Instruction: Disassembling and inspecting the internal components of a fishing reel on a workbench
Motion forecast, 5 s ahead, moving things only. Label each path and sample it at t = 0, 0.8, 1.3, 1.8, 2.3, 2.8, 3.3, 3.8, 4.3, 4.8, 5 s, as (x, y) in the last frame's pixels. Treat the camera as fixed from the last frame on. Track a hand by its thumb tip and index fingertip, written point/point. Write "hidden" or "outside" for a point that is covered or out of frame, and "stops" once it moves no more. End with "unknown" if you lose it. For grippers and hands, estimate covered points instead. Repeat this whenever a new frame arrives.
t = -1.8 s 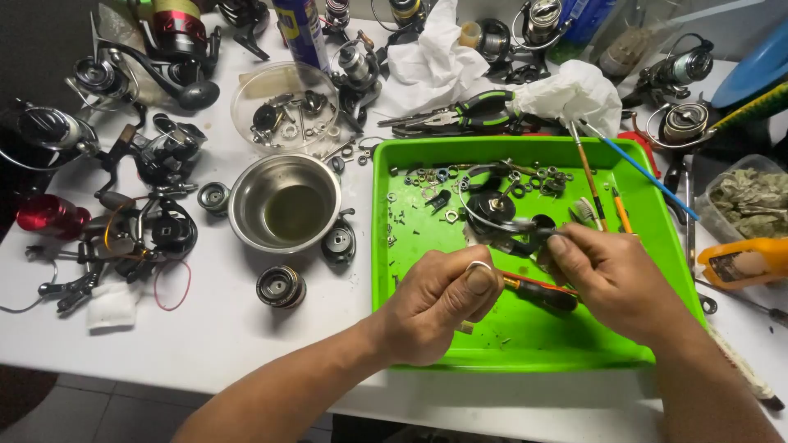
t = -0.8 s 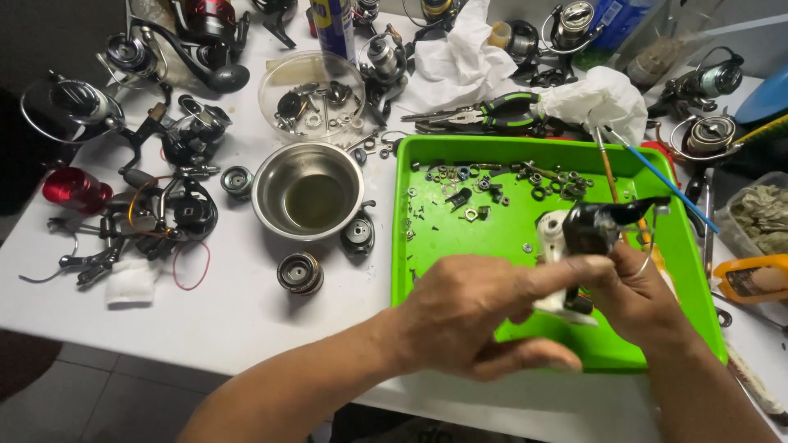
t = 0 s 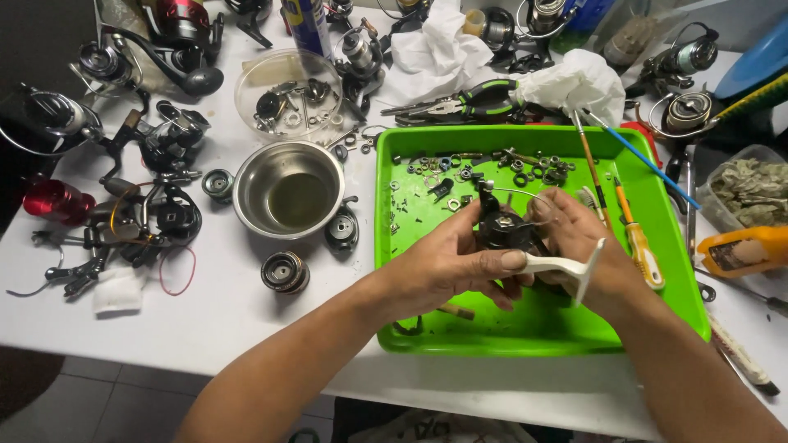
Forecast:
black and white spinning reel: (511, 236) (403, 137) (425, 147) (453, 185) (470, 202) (478, 212) (481, 215) (486, 217) (484, 218) (486, 221) (488, 223)
small metal screw cap: hidden hidden (486, 199) (518, 230) (501, 234) hidden hidden hidden hidden hidden hidden
left hand: (515, 260)/(510, 233) (385, 135)/(431, 130) (399, 149)/(463, 149) (457, 205)/(472, 178) (476, 227)/(478, 185) (486, 234)/(487, 196) (488, 235)/(490, 199) (495, 238)/(494, 203) (493, 239)/(497, 205) (498, 243)/(495, 203) (498, 245)/(497, 204)
right hand: (534, 206)/(532, 221) (463, 209)/(450, 186) (475, 217)/(472, 195) (524, 254)/(539, 210) (498, 245)/(516, 226) (497, 244)/(513, 230) (501, 244)/(511, 228) (509, 248)/(519, 258) (500, 254)/(520, 234) (489, 248)/(514, 259) (492, 251)/(515, 256)

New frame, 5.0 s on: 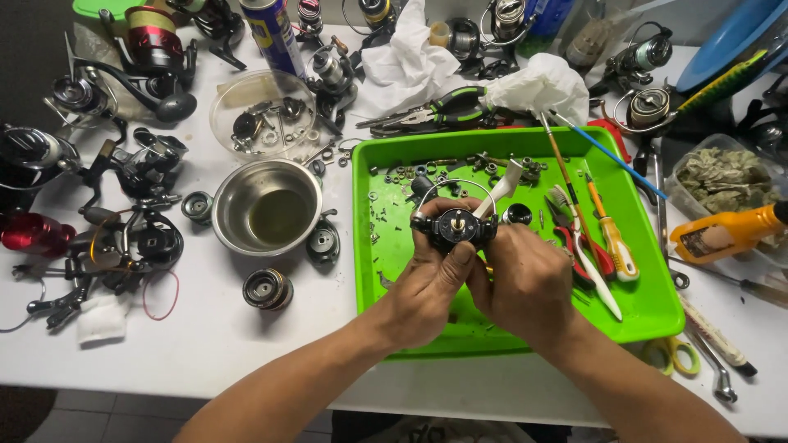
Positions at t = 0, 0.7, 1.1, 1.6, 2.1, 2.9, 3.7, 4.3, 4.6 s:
black and white spinning reel: (457, 226) (455, 229) (461, 234) (463, 234) (471, 244) (505, 230) (484, 210) (491, 222) (489, 221)
left hand: (466, 247)/(464, 207) (464, 251)/(461, 207) (472, 256)/(467, 207) (479, 259)/(472, 208) (488, 275)/(472, 220) (459, 240)/(464, 202) (452, 217)/(442, 203) (458, 225)/(444, 211) (459, 226)/(445, 211)
right hand: (463, 252)/(488, 256) (460, 258)/(483, 273) (469, 255)/(486, 244) (463, 266)/(486, 261) (480, 279)/(493, 247) (506, 256)/(505, 251) (465, 243)/(504, 248) (472, 244)/(484, 250) (469, 243)/(477, 249)

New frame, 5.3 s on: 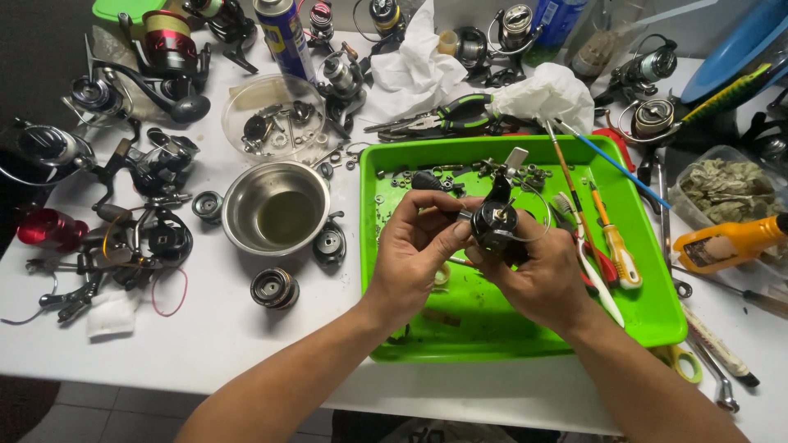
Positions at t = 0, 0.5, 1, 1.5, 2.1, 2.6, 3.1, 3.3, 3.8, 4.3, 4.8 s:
black and white spinning reel: (496, 221) (482, 228) (486, 234) (488, 224) (477, 225) (440, 227) (508, 189) (502, 191) (460, 187) (444, 198) (447, 201)
black reel crank handle: hidden hidden hidden hidden hidden (475, 221) (485, 225) (490, 227) (504, 232) (493, 239) (500, 247)
left hand: (463, 226)/(455, 208) (451, 215)/(445, 208) (459, 223)/(452, 214) (452, 220)/(446, 211) (446, 214)/(446, 203) (424, 195)/(457, 200) (505, 280)/(508, 226) (503, 280)/(491, 237) (474, 244)/(488, 229) (451, 241)/(449, 278) (457, 255)/(447, 288)
right hand: (468, 248)/(478, 237) (495, 243)/(499, 247) (497, 254)/(506, 262) (499, 243)/(507, 249) (486, 250)/(490, 259) (503, 245)/(491, 242) (510, 240)/(506, 236) (503, 246)/(499, 241) (532, 239)/(534, 202) (504, 263)/(502, 250) (508, 273)/(508, 259)

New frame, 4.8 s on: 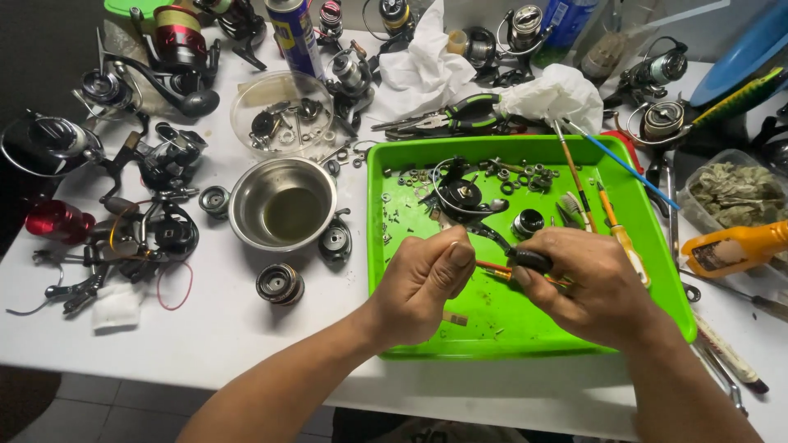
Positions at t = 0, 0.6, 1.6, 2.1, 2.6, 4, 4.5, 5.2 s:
black and white spinning reel: (456, 199) (466, 216) (463, 217) (465, 225) (460, 217) (441, 208) (448, 206) (469, 225)
black reel crank handle: (507, 247) (518, 228) (503, 272) (517, 230) (494, 267) (480, 250) (487, 261) (529, 226)
left hand: (466, 253)/(455, 286) (478, 265)/(460, 297) (473, 265)/(463, 294) (479, 277)/(465, 307) (468, 265)/(463, 297) (451, 256)/(447, 285) (455, 260)/(445, 287) (474, 282)/(460, 312)
right hand: (515, 274)/(515, 259) (539, 228)/(534, 229) (514, 307)/(528, 309) (532, 231)/(534, 248) (497, 300)/(529, 304) (568, 324)/(582, 323) (556, 283)/(569, 291) (554, 237)/(553, 218)

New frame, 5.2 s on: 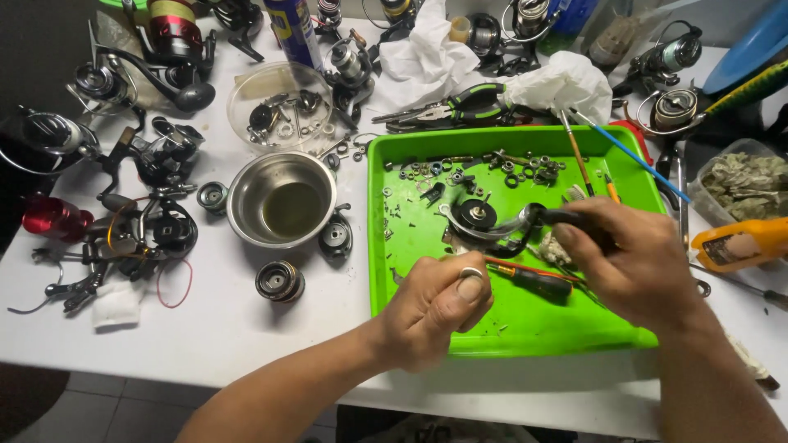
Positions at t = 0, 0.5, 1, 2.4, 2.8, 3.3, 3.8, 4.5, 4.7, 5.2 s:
black and white spinning reel: (473, 221) (471, 222) (471, 224) (460, 211) (465, 215) (464, 212) (456, 212) (459, 212) stops
black reel crank handle: (534, 221) (538, 238) (543, 234) (492, 268) (533, 255) (503, 275) (500, 274) (527, 227) (526, 219) (506, 248)
left hand: (478, 283)/(464, 312) (473, 280)/(463, 308) (473, 279)/(462, 310) (466, 264)/(457, 292) (471, 272)/(459, 299) (470, 265)/(462, 297) stops
right hand: (561, 232)/(560, 213) (576, 250)/(563, 245) (579, 241)/(567, 234) (506, 305)/(533, 305) (571, 278)/(547, 287) (528, 321)/(541, 318) (570, 342)/(582, 344) (559, 269)/(553, 220) (548, 238)/(557, 215) (506, 269)/(509, 256)

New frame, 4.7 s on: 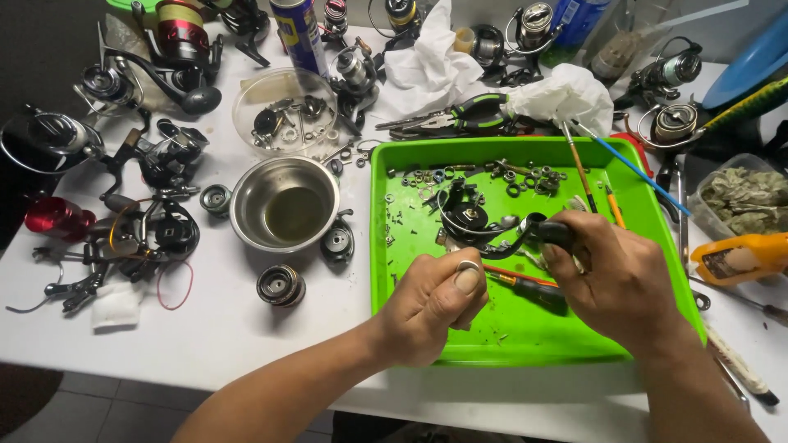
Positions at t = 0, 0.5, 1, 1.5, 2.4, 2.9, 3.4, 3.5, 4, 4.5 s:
black and white spinning reel: (465, 219) (466, 222) (469, 224) (469, 225) (453, 215) (458, 213) (464, 219) (467, 222) (472, 225) (477, 230)
black reel crank handle: (529, 229) (508, 257) (523, 229) (532, 235) (491, 281) (489, 270) (494, 279) (499, 287) (520, 238) (530, 232)
left hand: (475, 277)/(462, 304) (472, 275)/(462, 303) (476, 279)/(460, 307) (473, 280)/(458, 307) (458, 271)/(444, 296) (463, 272)/(451, 299) (465, 269)/(452, 297) (471, 275)/(458, 307) (472, 286)/(459, 313) (476, 293)/(465, 322)
right hand: (551, 249)/(560, 226) (509, 278)/(511, 265) (546, 241)/(545, 221) (564, 242)/(560, 226) (564, 340)/(575, 348) (543, 286)/(530, 243) (502, 309)/(506, 288) (521, 329)/(527, 312) (537, 254)/(543, 246) (559, 247)/(560, 234)

